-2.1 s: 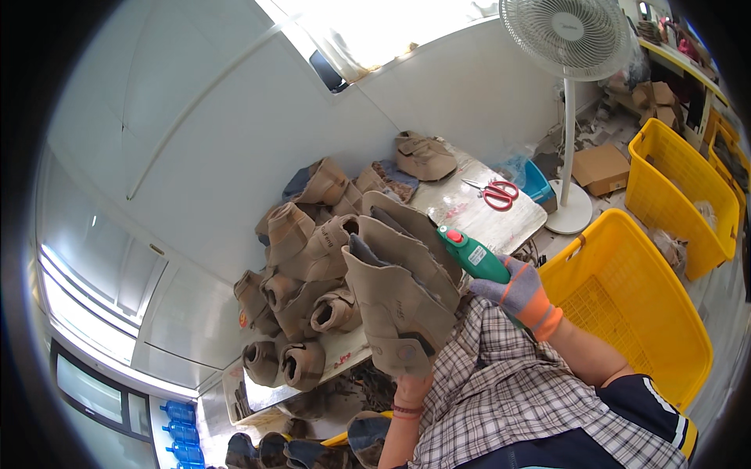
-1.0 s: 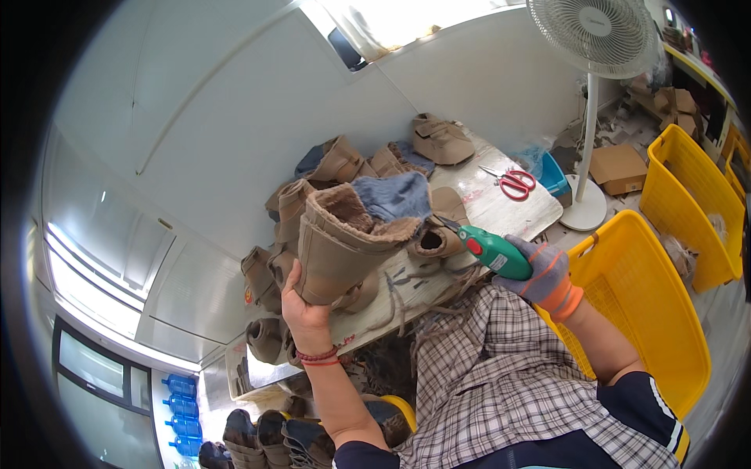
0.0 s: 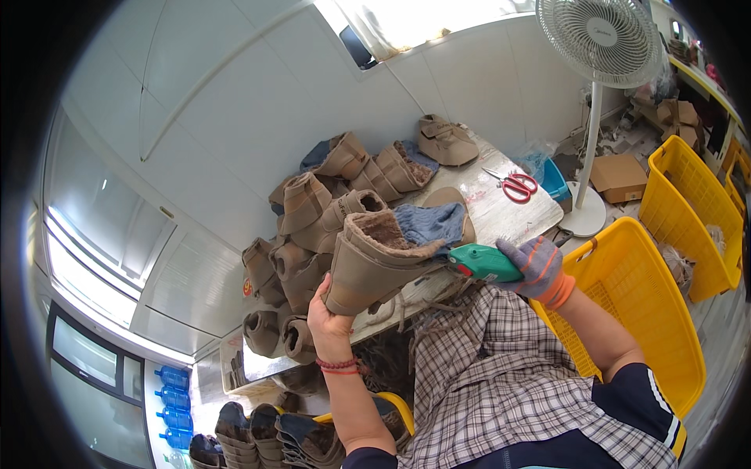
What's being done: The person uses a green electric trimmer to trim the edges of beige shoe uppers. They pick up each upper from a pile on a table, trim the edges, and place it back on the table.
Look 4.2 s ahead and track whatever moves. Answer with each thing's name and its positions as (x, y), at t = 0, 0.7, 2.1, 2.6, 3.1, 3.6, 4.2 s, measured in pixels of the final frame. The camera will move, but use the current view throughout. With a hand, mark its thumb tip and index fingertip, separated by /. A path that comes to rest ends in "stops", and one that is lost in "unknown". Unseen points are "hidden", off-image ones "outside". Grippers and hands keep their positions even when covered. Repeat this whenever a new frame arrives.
green electric trimmer: (483, 263) (464, 272) (473, 224) (519, 219) (492, 245) (482, 261) (470, 272)
beige fur-lined shoe upper: (375, 260) (360, 256) (392, 261) (376, 209) (337, 233) (362, 252) (371, 252)
beige fur-lined shoe upper: (405, 232) (373, 205) (409, 202) (408, 187) (435, 193) stops
left hand: (324, 276)/(336, 263) (324, 293)/(326, 269) (408, 319)/(404, 298) (379, 237)/(374, 232) (284, 247)/(297, 231) (310, 269)/(322, 255) (323, 267)/(336, 252)
right hand: (496, 280)/(502, 241) (471, 301)/(477, 254) (472, 257)/(482, 238) (513, 245)/(524, 231) (493, 276)/(506, 236) (493, 283)/(502, 244) (480, 293)/(486, 251)

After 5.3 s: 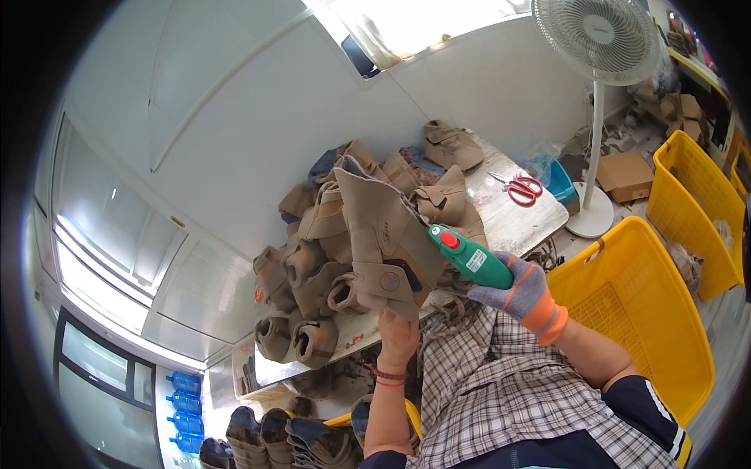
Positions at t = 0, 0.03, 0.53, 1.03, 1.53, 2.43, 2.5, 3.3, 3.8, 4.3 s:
green electric trimmer: (469, 257) (470, 256) (496, 230) (546, 233) (529, 231) (526, 231) (524, 232) (533, 233) stops
beige fur-lined shoe upper: (387, 244) (388, 243) (348, 263) (291, 228) (283, 233) stops
beige fur-lined shoe upper: hidden hidden (413, 174) (413, 174) (413, 174) (413, 174) (413, 174) (413, 174) (413, 174) (408, 145)
left hand: (413, 310)/(414, 296) (415, 312)/(417, 297) (369, 316)/(360, 298) (278, 228)/(270, 218) (437, 223)/(424, 211) (367, 202)/(364, 196) (361, 204)/(359, 197) (345, 199)/(342, 203) (401, 182)/(415, 171) (387, 173)/(393, 158)
right hand: (470, 297)/(482, 257) (471, 296)/(483, 257) (494, 261)/(505, 239) (543, 261)/(549, 245) (528, 251)/(534, 242) (525, 249)/(529, 242) (524, 250)/(528, 242) (531, 251)/(535, 243) stops

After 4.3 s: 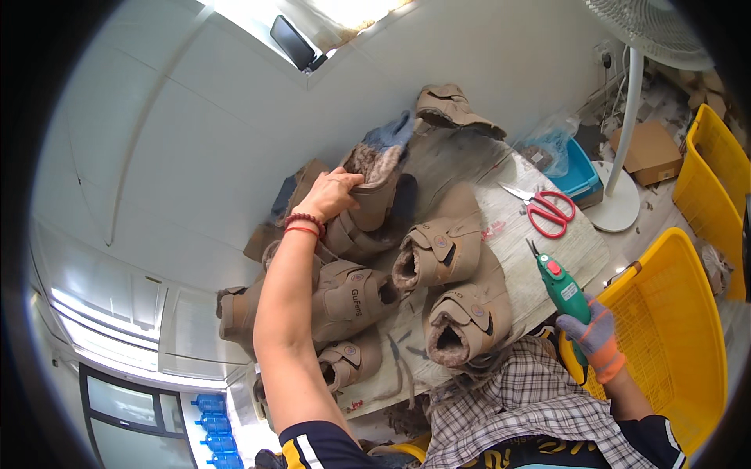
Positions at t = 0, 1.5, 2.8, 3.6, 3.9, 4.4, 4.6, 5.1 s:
green electric trimmer: (563, 291) (558, 373) (496, 428) (476, 454) outside (440, 467) (444, 465) (448, 459)
beige fur-lined shoe upper: (380, 158) (489, 418) (403, 422) (404, 426) (359, 440) (323, 441) (334, 428) (329, 392)
beige fur-lined shoe upper: (370, 202) (458, 443) (389, 445) (393, 448) (370, 458) (359, 458) (367, 446) (373, 418)
left hand: (356, 207)/(361, 183) outside (355, 456)/(361, 441) (360, 459)/(365, 444) outside/(343, 466) outside outside/(364, 467) (418, 447)/(407, 444)
right hand: (559, 323)/(566, 303) (553, 405)/(563, 374) (518, 429)/(501, 418) (508, 452)/(478, 446) outside/(461, 462) outside/(446, 455) outside/(451, 452) outside/(461, 445)

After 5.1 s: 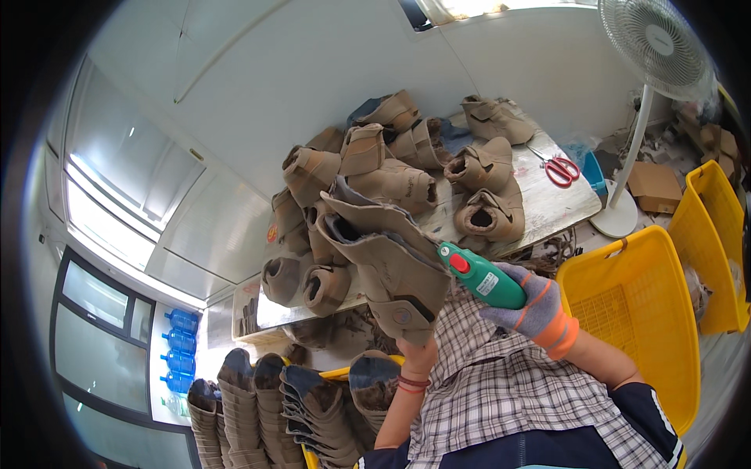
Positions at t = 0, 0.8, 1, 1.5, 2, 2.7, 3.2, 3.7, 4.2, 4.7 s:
green electric trimmer: (481, 277) (557, 236) (561, 237) (547, 231) (506, 238) (495, 251) (479, 261) (470, 257) (481, 244) (496, 227)
beige fur-lined shoe upper: (385, 217) (462, 154) (473, 150) (451, 177) stops
beige fur-lined shoe upper: (397, 279) (436, 171) (442, 168) (356, 159) (362, 228) (381, 230) (380, 226) (369, 230) (379, 220) (415, 226)
left hand: (429, 320)/(423, 308) (425, 192)/(422, 186) (427, 185)/(424, 180) (318, 170)/(324, 157) (309, 234)/(324, 221) (327, 241)/(343, 226) (330, 259)/(338, 232) (382, 281)/(358, 254) (413, 278)/(412, 266) (437, 291)/(447, 277)
right hand: (483, 316)/(493, 267) (550, 265)/(562, 244) (552, 264)/(565, 245) (541, 262)/(557, 230) (517, 259)/(526, 215) (508, 273)/(514, 228) (491, 286)/(497, 236) (473, 295)/(482, 242) (479, 284)/(493, 233) (494, 268)/(507, 224)

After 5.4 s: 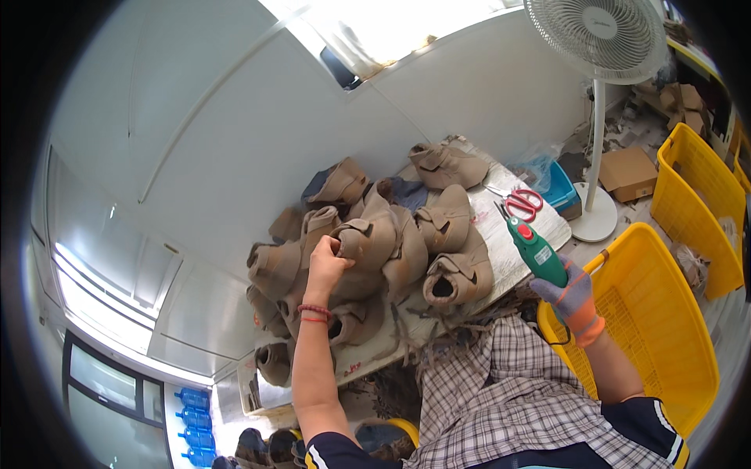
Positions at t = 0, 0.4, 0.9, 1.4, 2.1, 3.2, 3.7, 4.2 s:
green electric trimmer: (536, 251) (547, 236) (556, 237) (546, 257) (512, 348) (484, 377) (476, 386) (453, 393)
beige fur-lined shoe upper: (368, 234) (390, 219) hidden hidden hidden hidden hidden hidden
beige fur-lined shoe upper: (448, 165) (448, 165) (457, 161) (352, 196) (424, 409) (398, 390) (385, 384) (374, 377)
left hand: (356, 256)/(348, 240) (396, 166)/(393, 164) (424, 171)/(421, 156) (309, 210)/(312, 204) (387, 431)/(393, 421) (358, 406)/(366, 389) (362, 421)/(357, 392) (398, 424)/(381, 413)
right hand: (534, 285)/(543, 261) (543, 265)/(550, 246) (549, 263)/(558, 245) (539, 294)/(548, 261) (514, 380)/(520, 339) (503, 389)/(494, 357) (496, 400)/(485, 364) (468, 420)/(456, 377)

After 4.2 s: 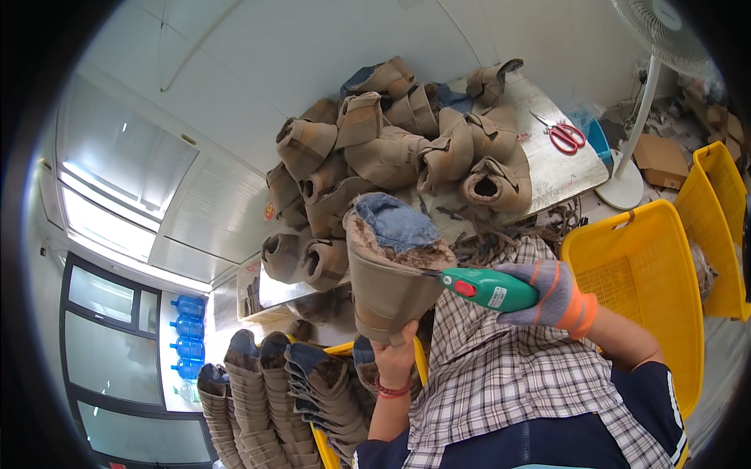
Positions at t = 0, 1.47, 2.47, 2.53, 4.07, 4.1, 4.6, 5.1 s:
green electric trimmer: (489, 288) (554, 199) (570, 173) (570, 173) (569, 177) (569, 176) (579, 188) (569, 219)
beige fur-lined shoe upper: (393, 272) (405, 178) (463, 85) stops
stack of beige shoe uppers: (379, 79) (379, 79) (379, 79) (379, 79) (363, 41) (363, 39) (412, 224) (470, 291)
beige fur-lined shoe upper: (359, 120) hidden (317, 118) (322, 120) (345, 130) stops
left hand: (411, 328)/(397, 311) (415, 253)/(431, 225) (349, 122)/(344, 119) (355, 123)/(349, 125) (325, 28)/(323, 31) (323, 25)/(321, 29) (362, 209)/(367, 199) (400, 331)/(405, 328)
right hand: (500, 323)/(494, 271) (547, 234)/(560, 206) (568, 195)/(574, 183) (568, 194)/(574, 183) (565, 201)/(573, 186) (565, 201)/(572, 186) (575, 216)/(581, 199) (564, 246)/(573, 226)

